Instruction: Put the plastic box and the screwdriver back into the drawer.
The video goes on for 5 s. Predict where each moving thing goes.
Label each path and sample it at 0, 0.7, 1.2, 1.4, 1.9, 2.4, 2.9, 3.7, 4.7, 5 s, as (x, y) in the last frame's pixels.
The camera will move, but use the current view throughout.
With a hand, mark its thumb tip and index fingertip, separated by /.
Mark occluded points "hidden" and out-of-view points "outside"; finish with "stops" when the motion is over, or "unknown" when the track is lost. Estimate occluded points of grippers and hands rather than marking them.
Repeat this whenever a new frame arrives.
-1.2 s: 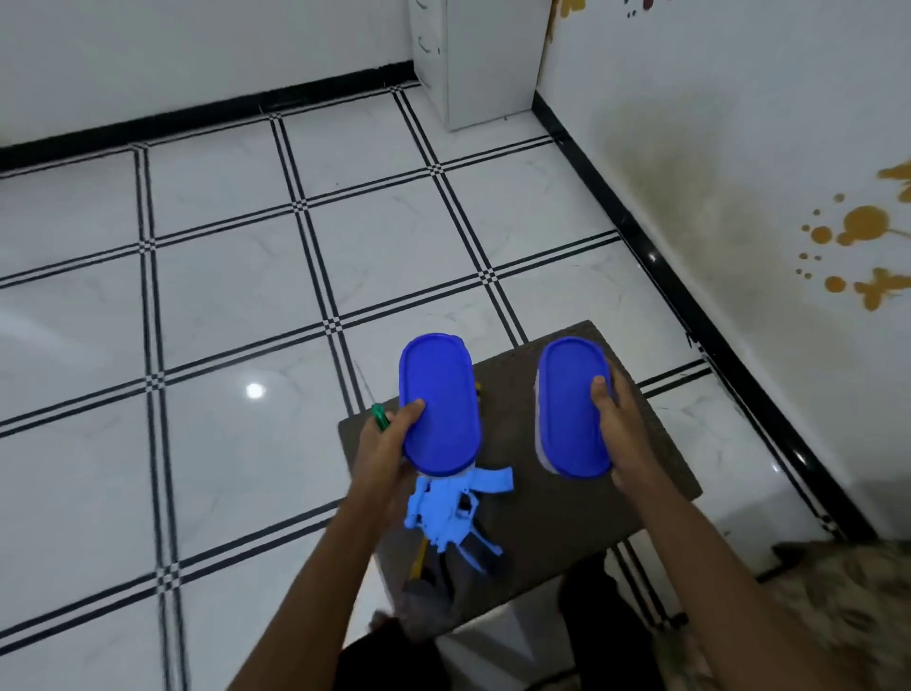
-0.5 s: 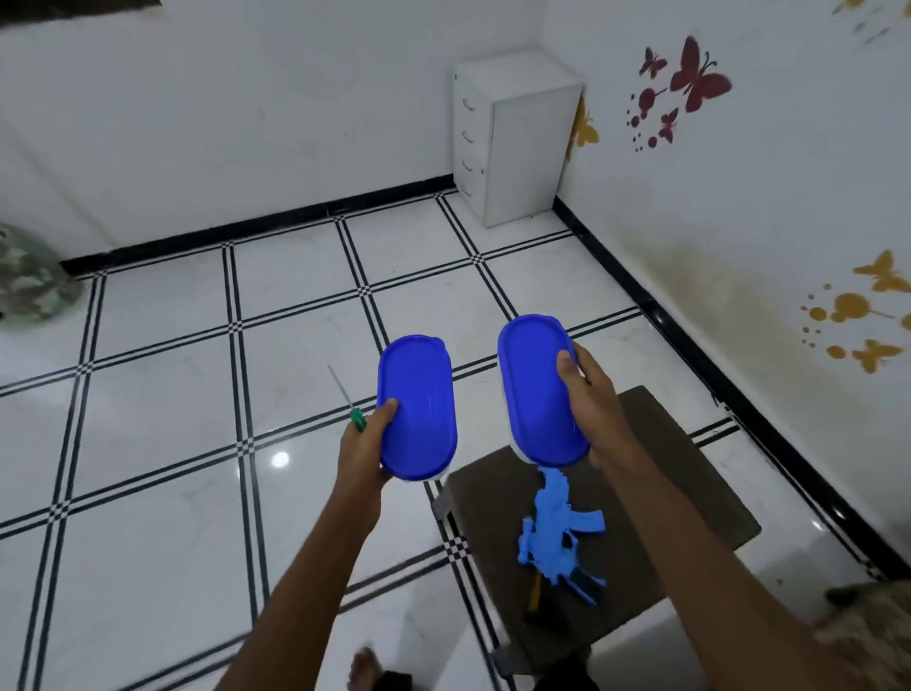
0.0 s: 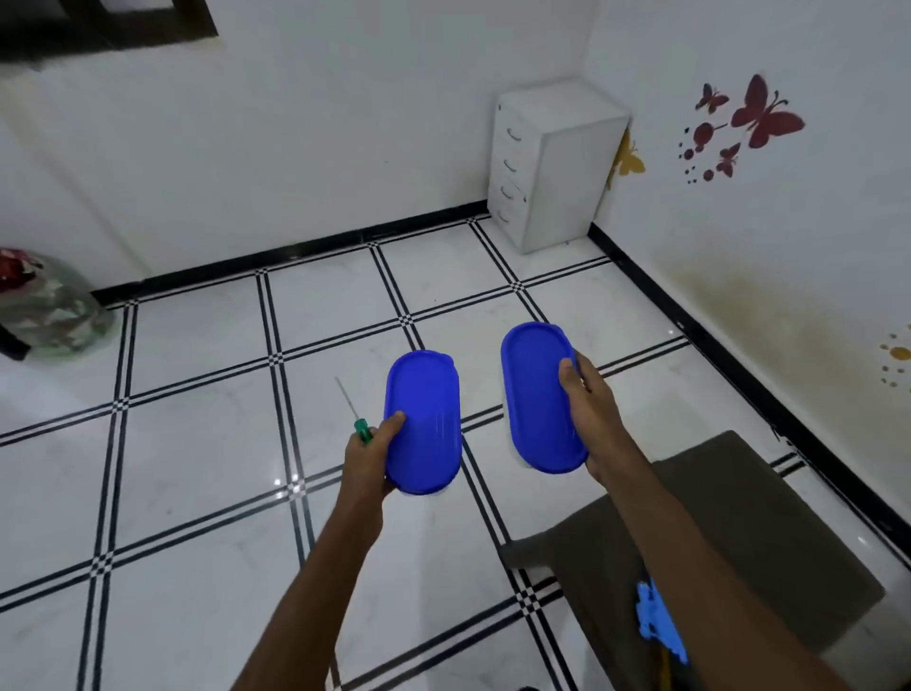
oval plastic box with blue lid: (423, 422) (371, 188) (375, 94) (398, 76) (457, 108) (466, 149) (461, 142) (454, 138) (487, 171) (489, 170)
oval plastic box with blue lid: (544, 396) (452, 200) (438, 119) (449, 110) (486, 139) (491, 172) (474, 177) (448, 168) (500, 178) (499, 168)
green-handled screwdriver: (360, 425) (331, 185) (348, 92) (374, 74) (443, 95) (456, 137) (454, 129) (447, 123) (483, 159) (485, 160)
white drawer with metal handle: (510, 167) (510, 167) (510, 167) (510, 167) (510, 167) (510, 167) (497, 171) (477, 166) stops
left hand: (407, 415)/(398, 428) (360, 184)/(360, 200) (367, 89)/(368, 104) (392, 72)/(394, 83) (453, 101)/(451, 110) (462, 143)/(462, 148) (458, 137)/(456, 141) (450, 133)/(448, 135) (484, 167)/(481, 169) (489, 163)/(484, 167)
right hand: (567, 358)/(557, 350) (466, 168)/(464, 172) (449, 97)/(452, 103) (461, 90)/(464, 97) (496, 128)/(504, 134) (497, 164)/(513, 167) (481, 170)/(491, 175) (458, 163)/(464, 170) (510, 177)/(515, 181) (505, 171)/(516, 170)

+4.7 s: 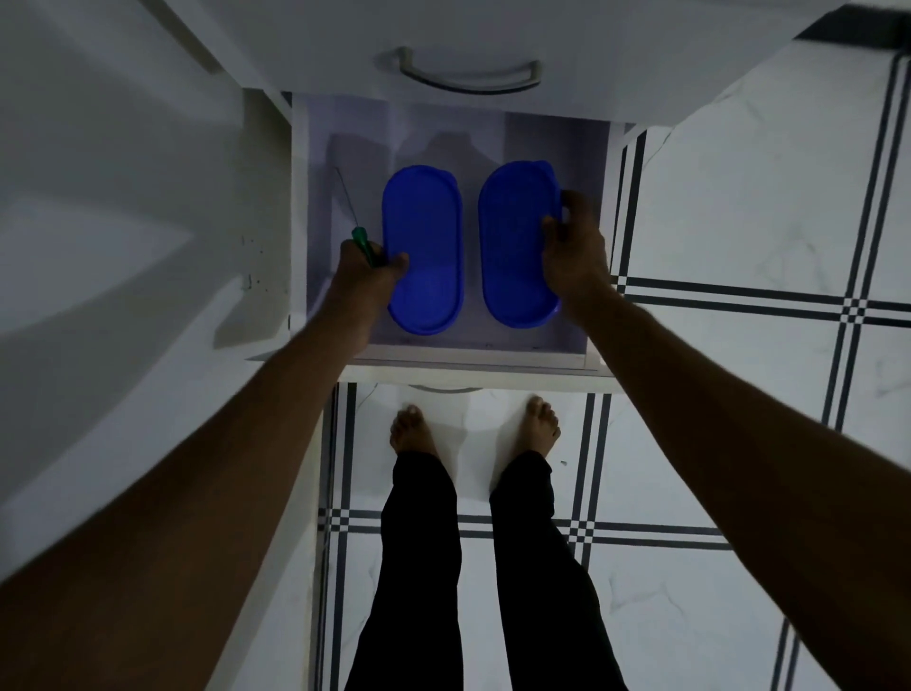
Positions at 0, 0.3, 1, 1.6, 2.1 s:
green-handled screwdriver: (359, 234) (368, 227) (370, 244) (379, 117) hidden
white drawer with metal handle: (455, 306) (455, 306) (455, 306) (455, 194) (457, 145)
left hand: (405, 256)/(389, 259) (411, 233)/(383, 241) (389, 237)/(359, 230) (388, 242)/(379, 218) (377, 152)/(357, 116)
right hand: (555, 216)/(554, 194) (567, 241)/(585, 188) (449, 400)/(444, 387) (468, 256)/(484, 226) (480, 186)/(532, 152)

